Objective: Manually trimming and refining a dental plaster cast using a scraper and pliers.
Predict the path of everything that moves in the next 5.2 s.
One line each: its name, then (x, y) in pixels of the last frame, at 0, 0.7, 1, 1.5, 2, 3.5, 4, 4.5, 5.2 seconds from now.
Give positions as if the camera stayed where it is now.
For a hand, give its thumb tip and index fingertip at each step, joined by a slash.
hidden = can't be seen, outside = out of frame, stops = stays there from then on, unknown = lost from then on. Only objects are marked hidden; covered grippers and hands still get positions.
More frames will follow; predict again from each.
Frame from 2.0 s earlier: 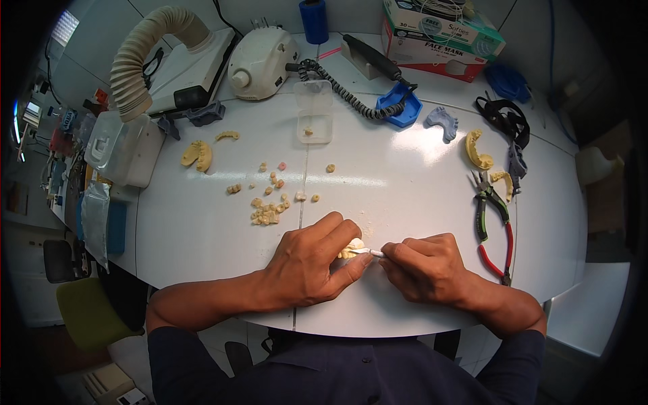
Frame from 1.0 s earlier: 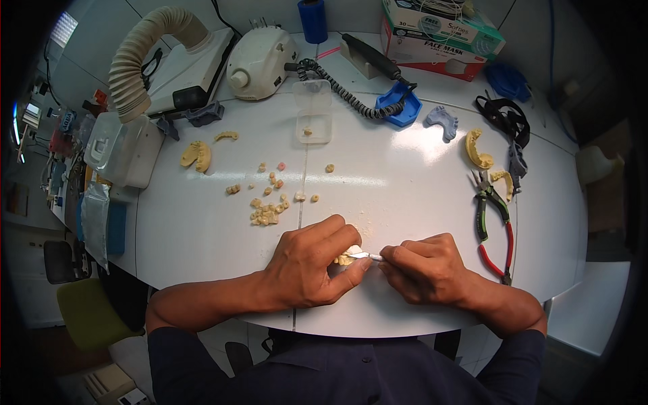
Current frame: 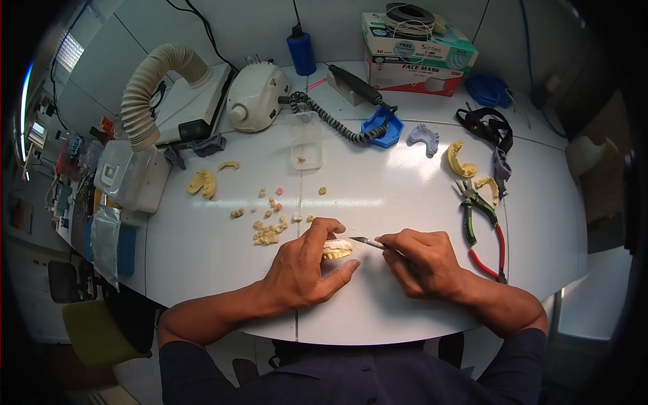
yellow dental plaster cast with white base: (337, 249) (337, 247) (337, 247) (341, 254) (346, 258) stops
metal scalpel: (379, 245) (377, 240) (376, 240) (376, 249) (370, 263) stops
left hand: (352, 267)/(337, 228) (350, 263)/(335, 227) (349, 263)/(336, 228) (357, 271)/(346, 242) (350, 270)/(352, 248) (353, 270)/(349, 258) stops
right hand: (389, 254)/(383, 241) (386, 252)/(378, 237) (387, 251)/(379, 237) (384, 259)/(377, 246) (381, 271)/(382, 266) stops

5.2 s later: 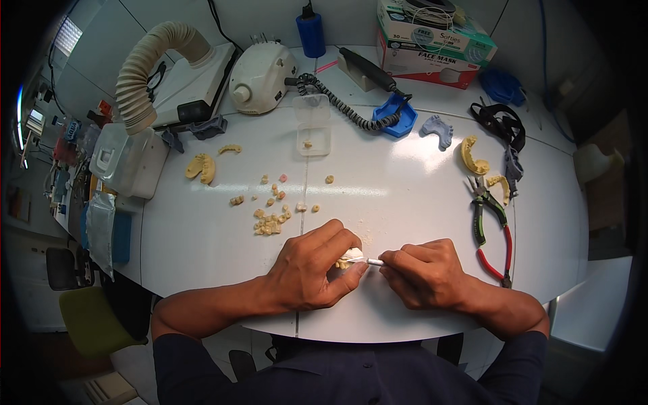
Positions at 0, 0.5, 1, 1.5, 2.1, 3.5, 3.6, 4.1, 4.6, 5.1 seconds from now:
yellow dental plaster cast with white base: (350, 257) (340, 236) (337, 227) (330, 213) (327, 203) (356, 251) (356, 250) (357, 245) (376, 250) (375, 260)
metal scalpel: (375, 262) (393, 238) (383, 237) (403, 216) (403, 215) (406, 248) (405, 248) (405, 245) (422, 232) (418, 242)
left hand: (358, 267)/(354, 252) (351, 255)/(335, 213) (334, 235)/(329, 213) (321, 216)/(320, 202) (313, 206)/(320, 194) (350, 263)/(352, 234) (349, 262)/(352, 234) (353, 260)/(353, 230) (362, 273)/(364, 239) (357, 260)/(365, 238)
right hand: (386, 271)/(386, 264) (399, 249)/(393, 235) (395, 246)/(387, 228) (403, 225)/(397, 210) (406, 222)/(399, 211) (374, 271)/(371, 259) (374, 270)/(371, 259) (379, 257)/(371, 259) (397, 240)/(390, 261) (393, 254)/(381, 253)

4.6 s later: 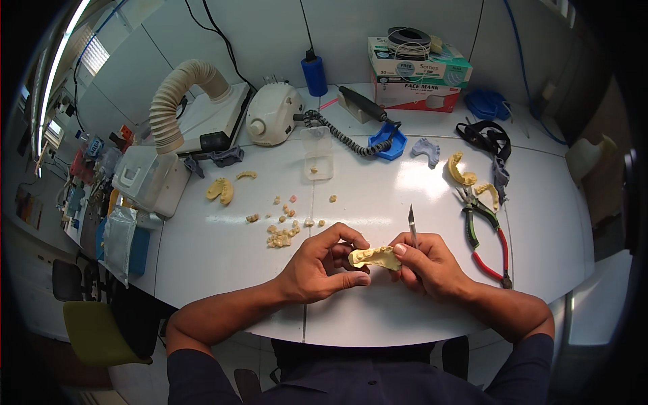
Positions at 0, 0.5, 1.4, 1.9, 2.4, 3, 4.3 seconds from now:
yellow dental plaster cast with white base: (375, 257) (374, 266) (343, 232) (338, 224) (349, 224) (348, 231) (349, 229)
metal scalpel: (414, 236) (411, 244) (395, 243) (409, 207) (415, 196) (421, 203) (421, 203)
left hand: (363, 278)/(363, 248) (358, 266)/(365, 249) (346, 238)/(349, 209) (347, 240)/(339, 193) (361, 253)/(351, 193) (364, 259)/(352, 196) (366, 256)/(359, 200)
right hand: (393, 246)/(389, 268) (389, 257)/(380, 260) (396, 251)/(392, 248) (423, 219)/(415, 207) (424, 204)/(420, 190) (496, 248)/(500, 227) (518, 239)/(516, 185)

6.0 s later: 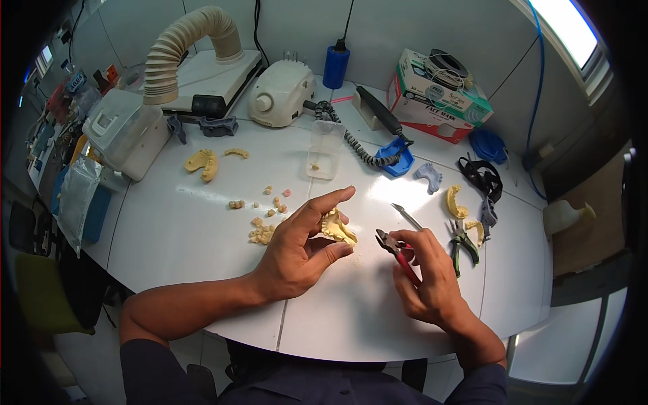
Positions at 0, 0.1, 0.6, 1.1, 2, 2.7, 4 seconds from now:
yellow dental plaster cast with white base: (337, 228) (339, 234) (343, 248) (344, 254) stops
red-handled cutting pliers: (399, 255) (393, 263) (385, 271) (381, 272) (385, 272) (384, 274) (371, 268)
left hand: (345, 254)/(348, 191) (343, 254)/(353, 197) (344, 267)/(361, 222) (349, 270)/(367, 227) (345, 273)/(362, 228) stops
right hand: (401, 276)/(395, 237) (399, 280)/(390, 241) (393, 287)/(384, 246) (389, 288)/(381, 251) (393, 288)/(384, 248) (396, 290)/(385, 250) (375, 283)/(372, 261)

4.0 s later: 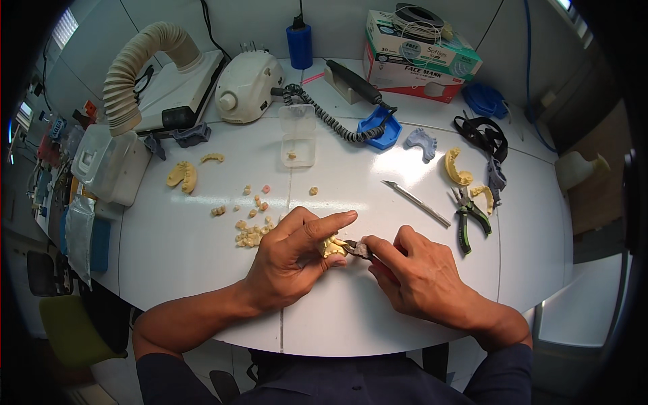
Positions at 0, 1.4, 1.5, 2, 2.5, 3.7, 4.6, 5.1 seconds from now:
yellow dental plaster cast with white base: (332, 246) (336, 249) (337, 249) (334, 250) (332, 248) (332, 247) (328, 237) (321, 221)
red-handled cutting pliers: (370, 255) (371, 257) (371, 257) (368, 257) (367, 257) (365, 255) (380, 252) (384, 242)
left hand: (341, 264)/(351, 218) (341, 265)/(359, 221) (342, 266)/(358, 221) (344, 268)/(356, 226) (340, 264)/(355, 226) (339, 263)/(353, 225) (335, 259)/(340, 207) (330, 247)/(313, 190)
right hand: (375, 270)/(369, 247) (382, 273)/(369, 238) (382, 272)/(369, 238) (383, 276)/(366, 242) (383, 278)/(365, 246) (384, 278)/(366, 244) (389, 273)/(373, 228) (391, 259)/(378, 218)

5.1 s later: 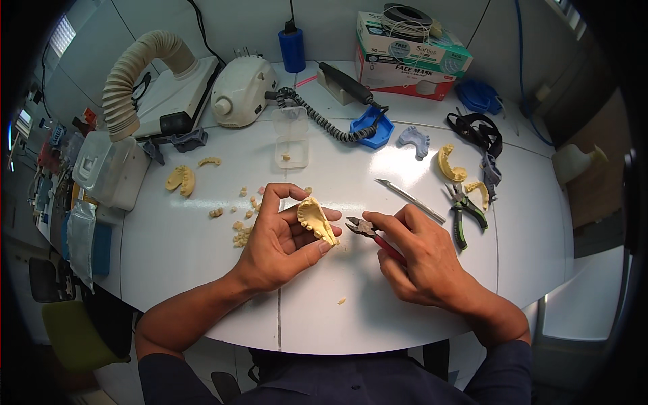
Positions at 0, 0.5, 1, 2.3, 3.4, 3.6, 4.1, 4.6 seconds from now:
yellow dental plaster cast with white base: (316, 220) (321, 230) (328, 244) (320, 237) (317, 243) stops
red-handled cutting pliers: (379, 239) (373, 248) (370, 255) (371, 251) (373, 250) (373, 251) (370, 248) (365, 243)
left hand: (325, 245)/(308, 190) (332, 256)/(325, 204) (338, 266)/(340, 220) (331, 258)/(325, 211) (331, 255)/(327, 214) (334, 257)/(328, 217) (336, 256)/(324, 234) (336, 255)/(322, 235)
right hand: (387, 257)/(372, 215) (377, 264)/(365, 230) (375, 271)/(363, 238) (379, 268)/(366, 231) (377, 261)/(371, 230) (378, 261)/(370, 230) (371, 262)/(369, 234) (371, 259)/(367, 238)

